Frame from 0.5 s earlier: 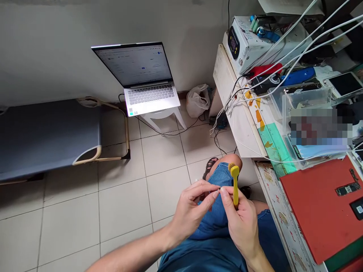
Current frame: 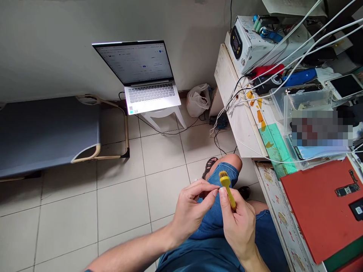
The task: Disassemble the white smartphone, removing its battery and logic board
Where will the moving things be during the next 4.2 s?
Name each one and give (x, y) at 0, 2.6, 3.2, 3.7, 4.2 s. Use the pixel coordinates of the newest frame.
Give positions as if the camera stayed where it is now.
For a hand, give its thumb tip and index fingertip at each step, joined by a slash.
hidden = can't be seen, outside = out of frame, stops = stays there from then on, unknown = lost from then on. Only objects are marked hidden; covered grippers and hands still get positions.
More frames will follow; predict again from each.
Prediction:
yellow cleaning brush: (228, 190) outside outside outside outside
right hand: (222, 194)/(217, 193) outside outside outside outside

